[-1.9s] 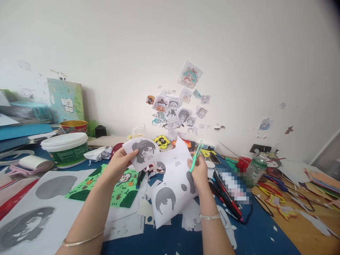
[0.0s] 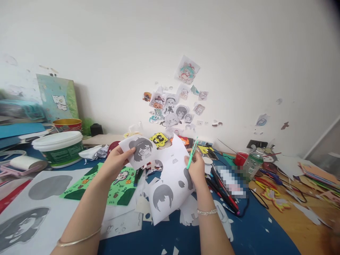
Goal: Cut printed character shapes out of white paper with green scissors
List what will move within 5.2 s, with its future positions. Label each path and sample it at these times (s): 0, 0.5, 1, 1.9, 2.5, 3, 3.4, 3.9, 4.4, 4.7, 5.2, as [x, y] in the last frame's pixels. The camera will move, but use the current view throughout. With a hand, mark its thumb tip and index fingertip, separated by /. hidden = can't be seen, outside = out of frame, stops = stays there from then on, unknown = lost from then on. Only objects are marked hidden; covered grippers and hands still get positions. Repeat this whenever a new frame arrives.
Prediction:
green scissors: [191, 155] [191, 155] [191, 155] [195, 154] [207, 157] [205, 156] [201, 155] [174, 173] [171, 171] [170, 170] [168, 168]
white sheet with grey hair shapes: [171, 178] [171, 178] [171, 179] [174, 177] [186, 163] [179, 162] [171, 166] [161, 149] [161, 155] [160, 154] [159, 153]
paper piece with printed girl's face: [140, 150] [140, 150] [140, 150] [141, 149] [158, 158] hidden hidden hidden hidden hidden hidden
left hand: [137, 148]/[137, 144] [137, 148]/[137, 143] [137, 148]/[138, 143] [138, 147]/[139, 145] [163, 163]/[163, 169] [163, 160]/[166, 164] [159, 165]/[159, 162] [148, 150]/[145, 147] [150, 150]/[148, 147] [151, 151]/[149, 147] [154, 153]/[152, 151]
right hand: [186, 157]/[186, 152] [187, 157]/[186, 153] [187, 158]/[186, 152] [188, 155]/[189, 151] [200, 152]/[203, 149] [199, 151]/[197, 147] [193, 152]/[196, 149] [169, 182]/[166, 174] [163, 181]/[162, 175] [162, 177]/[163, 174] [159, 174]/[163, 174]

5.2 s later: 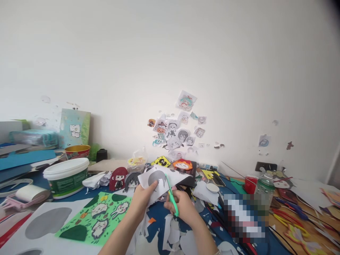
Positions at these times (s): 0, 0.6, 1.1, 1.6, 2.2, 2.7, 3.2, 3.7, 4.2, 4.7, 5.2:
white sheet with grey hair shapes: [163, 180] [164, 178] [165, 180] [166, 182] [165, 184] [166, 185] [167, 187] [168, 187] [168, 186] [167, 188] [165, 188]
left hand: [158, 180]/[156, 177] [158, 179]/[156, 182] [159, 182]/[158, 183] [160, 183]/[158, 183] [158, 183]/[155, 183] [159, 187]/[157, 189] [162, 190]/[160, 190] [163, 191]/[161, 191] [163, 192]/[162, 189] [163, 188]/[160, 192] [161, 190]/[159, 194]
right hand: [163, 205]/[167, 205] [161, 201]/[163, 204] [162, 202]/[164, 203] [163, 204]/[164, 197] [165, 209]/[166, 207] [169, 206]/[166, 211] [168, 202]/[172, 214] [169, 203]/[171, 210] [169, 201]/[171, 211] [169, 204]/[171, 209] [167, 209]/[168, 207]

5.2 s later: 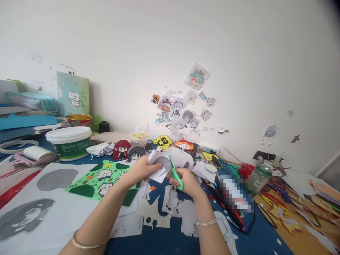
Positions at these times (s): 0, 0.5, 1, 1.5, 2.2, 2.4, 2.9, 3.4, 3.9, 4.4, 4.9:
white sheet with grey hair shapes: [167, 163] [165, 164] [162, 162] [168, 156] [163, 157] [162, 157] [162, 162] [161, 164] [160, 168] [160, 168] [163, 158]
left hand: [163, 164]/[160, 167] [162, 167]/[160, 169] [159, 160]/[157, 163] [169, 158]/[167, 156] [165, 157]/[161, 154] [164, 157]/[161, 152] [164, 160]/[163, 154] [162, 164]/[162, 159] [160, 169]/[163, 163] [160, 167]/[161, 165] [171, 159]/[167, 171]
right hand: [168, 181]/[168, 179] [167, 185]/[168, 183] [168, 180]/[170, 180] [167, 173]/[169, 171] [167, 178]/[169, 176] [167, 178]/[169, 176] [167, 179]/[167, 178] [168, 184]/[168, 181] [167, 189]/[169, 185] [167, 188]/[170, 185] [165, 178]/[167, 177]

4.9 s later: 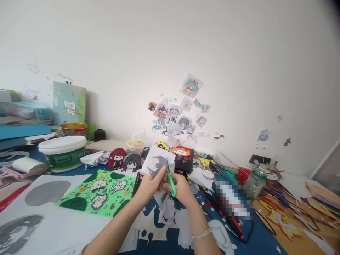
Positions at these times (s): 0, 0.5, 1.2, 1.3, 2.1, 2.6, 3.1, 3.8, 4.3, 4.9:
white sheet with grey hair shapes: [159, 166] [158, 168] [159, 171] [158, 172] [159, 172] [158, 173] [155, 175] [158, 174] stops
left hand: [167, 167]/[163, 180] [164, 166]/[158, 179] [164, 169]/[156, 185] [164, 169]/[156, 185] [164, 167]/[163, 174] [161, 169]/[158, 181] [162, 173]/[160, 181] [167, 170]/[164, 177] [166, 170]/[160, 180] [165, 172]/[158, 182]

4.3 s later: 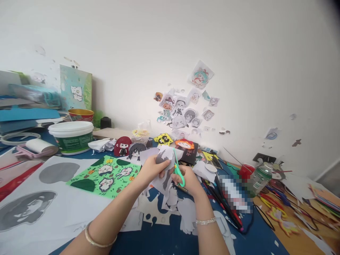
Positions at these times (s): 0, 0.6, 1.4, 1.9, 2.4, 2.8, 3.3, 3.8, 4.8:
green scissors: [178, 171] [178, 172] [178, 170] [177, 173] [175, 174] [173, 175] [172, 174] [187, 162] [182, 165]
left hand: [171, 160]/[165, 170] [170, 162]/[163, 171] [171, 158]/[167, 166] [169, 161]/[165, 167] [167, 162]/[165, 167] [167, 166]/[163, 171] [167, 168]/[161, 171] [171, 173]/[171, 174] [169, 155]/[166, 168]
right hand: [171, 175]/[171, 176] [171, 180]/[170, 178] [169, 175]/[172, 176] [169, 181]/[171, 179] [167, 182]/[169, 181] [166, 184]/[168, 183] [165, 183]/[169, 182] [176, 166]/[178, 160] [173, 169]/[172, 164]

